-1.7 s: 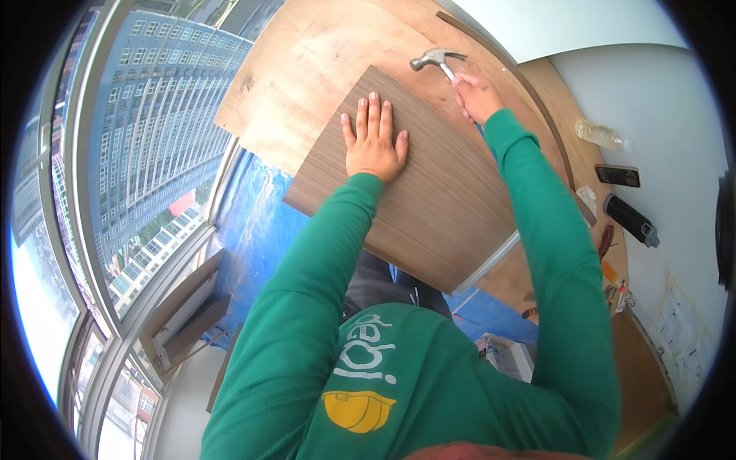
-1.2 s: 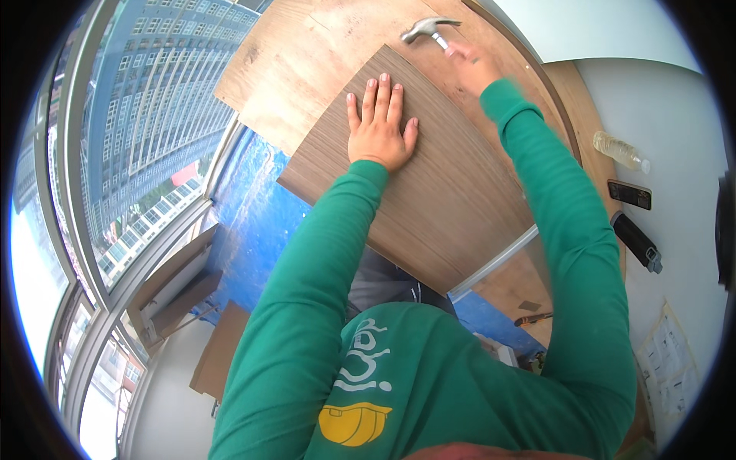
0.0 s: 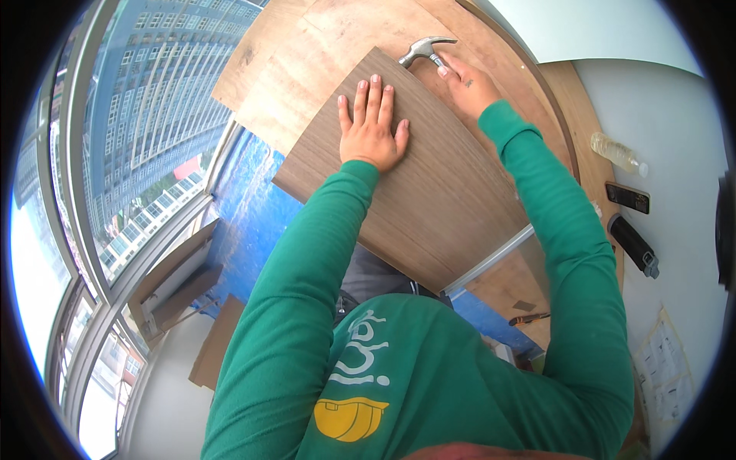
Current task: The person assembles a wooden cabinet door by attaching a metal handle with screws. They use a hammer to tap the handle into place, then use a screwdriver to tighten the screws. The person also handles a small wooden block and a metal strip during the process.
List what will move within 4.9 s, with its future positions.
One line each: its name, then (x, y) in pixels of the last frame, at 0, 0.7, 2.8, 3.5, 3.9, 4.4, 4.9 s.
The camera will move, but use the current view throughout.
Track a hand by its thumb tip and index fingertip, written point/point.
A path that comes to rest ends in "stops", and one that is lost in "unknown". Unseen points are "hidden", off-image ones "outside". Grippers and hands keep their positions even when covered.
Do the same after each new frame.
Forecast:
claw hammer: (443, 66) (450, 64) (413, 35) (439, 58) (456, 75) (479, 102) (499, 128)
right hand: (441, 70)/(443, 61) (427, 54)/(435, 66) (385, 38)/(417, 38) (410, 60)/(432, 68) (425, 75)/(449, 86) (452, 101)/(473, 114) (476, 127)/(492, 137)

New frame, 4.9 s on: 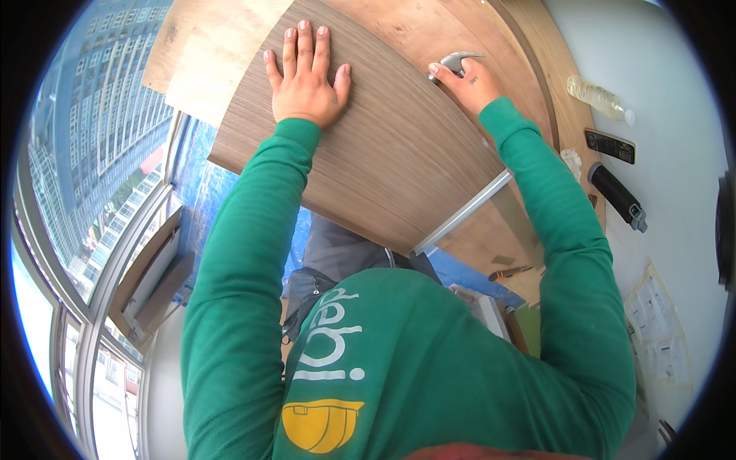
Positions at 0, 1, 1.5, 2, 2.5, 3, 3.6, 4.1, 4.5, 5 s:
claw hammer: (459, 69) (506, 128) (520, 158) (525, 165) (523, 160) (515, 146) (506, 133) (502, 126) stops
right hand: (431, 68)/(452, 80) (484, 125)/(502, 135) (501, 155)/(515, 162) (513, 156)/(516, 165) (507, 154)/(514, 162) (498, 140)/(509, 153) (487, 125)/(490, 133) (482, 120)/(488, 130) (476, 112)/(487, 124) (481, 115)/(492, 129)

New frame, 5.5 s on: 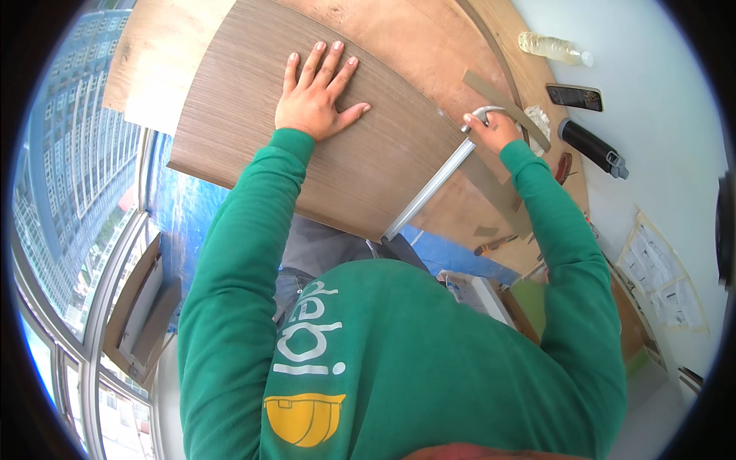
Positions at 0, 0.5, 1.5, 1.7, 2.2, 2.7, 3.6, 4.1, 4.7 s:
claw hammer: (484, 120) (518, 222) (470, 252) (477, 249) (494, 271) (509, 279) (516, 312) (547, 296) (521, 338)
left hand: (365, 104)/(356, 58) (363, 102)/(360, 63) (124, 154)/(127, 154) (149, 153)/(151, 167) (225, 210)/(213, 225) (338, 300)/(341, 285) (396, 321)/(396, 298) (349, 249)/(343, 236) (356, 298)/(343, 293)
right hand: (465, 118)/(477, 125) (475, 183)/(474, 190) (443, 231)/(443, 234) (441, 215)/(440, 220) (446, 207)/(446, 209) (464, 189)/(464, 190) (465, 236)/(461, 235) (505, 246)/(502, 245) (526, 229)/(527, 228)

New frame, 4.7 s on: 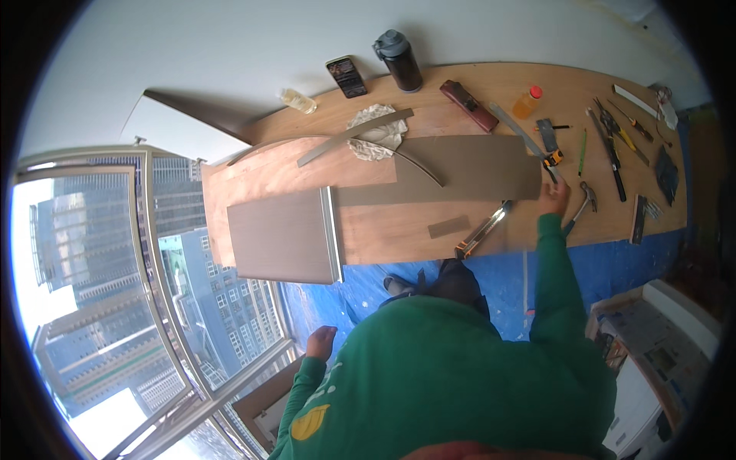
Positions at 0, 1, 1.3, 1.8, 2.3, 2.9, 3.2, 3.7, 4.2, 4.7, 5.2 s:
reddish wooden hand plane: (468, 105) (417, 156) (287, 314) (259, 386) (257, 402) (252, 400) (252, 401) (252, 416) (237, 424) (230, 438) (236, 432)
left hand: (334, 330)/(333, 331) (365, 358)/(367, 360) (308, 337)/(320, 335) (273, 393)/(273, 370) (274, 388)/(271, 379) (269, 398)/(262, 401) (267, 399)/(261, 402) (244, 425)/(236, 395) (238, 439)/(226, 403) (231, 448)/(217, 424) (233, 442)/(226, 418)
right hand: (544, 181)/(554, 179) (438, 177)/(436, 171) (314, 293)/(312, 319) (267, 372)/(285, 390) (259, 398)/(281, 395) (260, 399)/(277, 395) (261, 401)/(279, 396) (277, 413)/(252, 404) (266, 420)/(249, 419) (244, 418)/(231, 412) (261, 413)/(245, 398)

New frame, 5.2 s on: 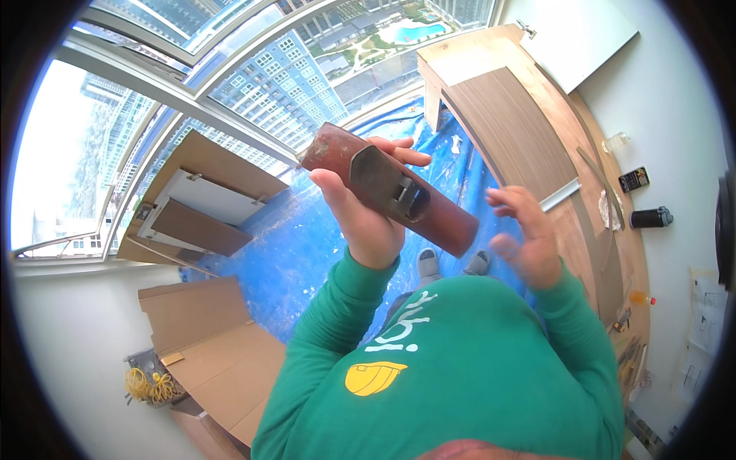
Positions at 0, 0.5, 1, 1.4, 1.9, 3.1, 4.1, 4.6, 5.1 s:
reddish wooden hand plane: (390, 190) (449, 177) (437, 181) (431, 182) (427, 181) (434, 180) (465, 193) (519, 263) (527, 293)
left hand: (295, 184)/(391, 144) (415, 178)/(430, 163) (433, 209)/(429, 195) (423, 199)/(420, 195) (425, 203)/(424, 198) (423, 201)/(426, 196) (417, 271)/(422, 260) (373, 423)/(389, 447) (443, 408)/(403, 447)
right hand: (486, 235)/(493, 189) (497, 211)/(436, 213) (478, 216)/(435, 218) (465, 221)/(432, 218) (459, 219)/(431, 220) (456, 214)/(437, 220) (467, 239)/(467, 221) (517, 279)/(523, 283) (525, 304)/(530, 313)

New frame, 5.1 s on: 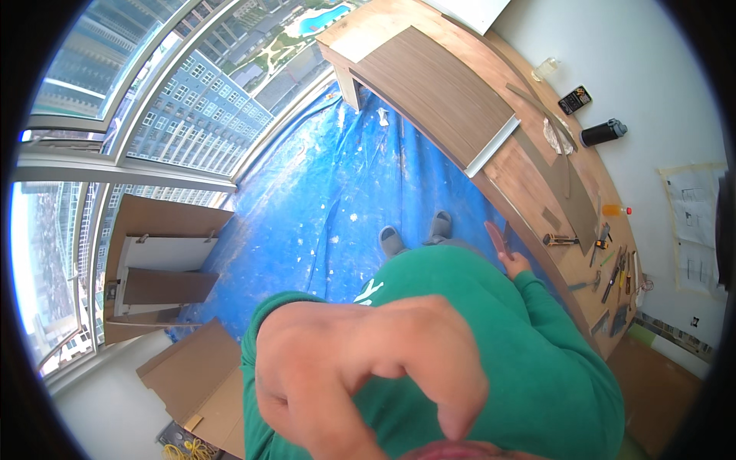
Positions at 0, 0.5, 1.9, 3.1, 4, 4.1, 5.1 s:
reddish wooden hand plane: (498, 242) (477, 209) (474, 158) (480, 157) (457, 147) (456, 154) (445, 255)
left hand: (409, 443)/outside (332, 228)/(351, 195) (341, 255)/(335, 253) (347, 256)/(342, 256) (289, 203)/(289, 208) (278, 193)/(278, 196) (374, 134)/(374, 138)
right hand: (499, 254)/(507, 259) (482, 224)/(482, 230) (479, 178)/(475, 172) (482, 178)/(480, 173) (453, 168)/(459, 165) (450, 176)/(460, 170) (433, 261)/(437, 270)

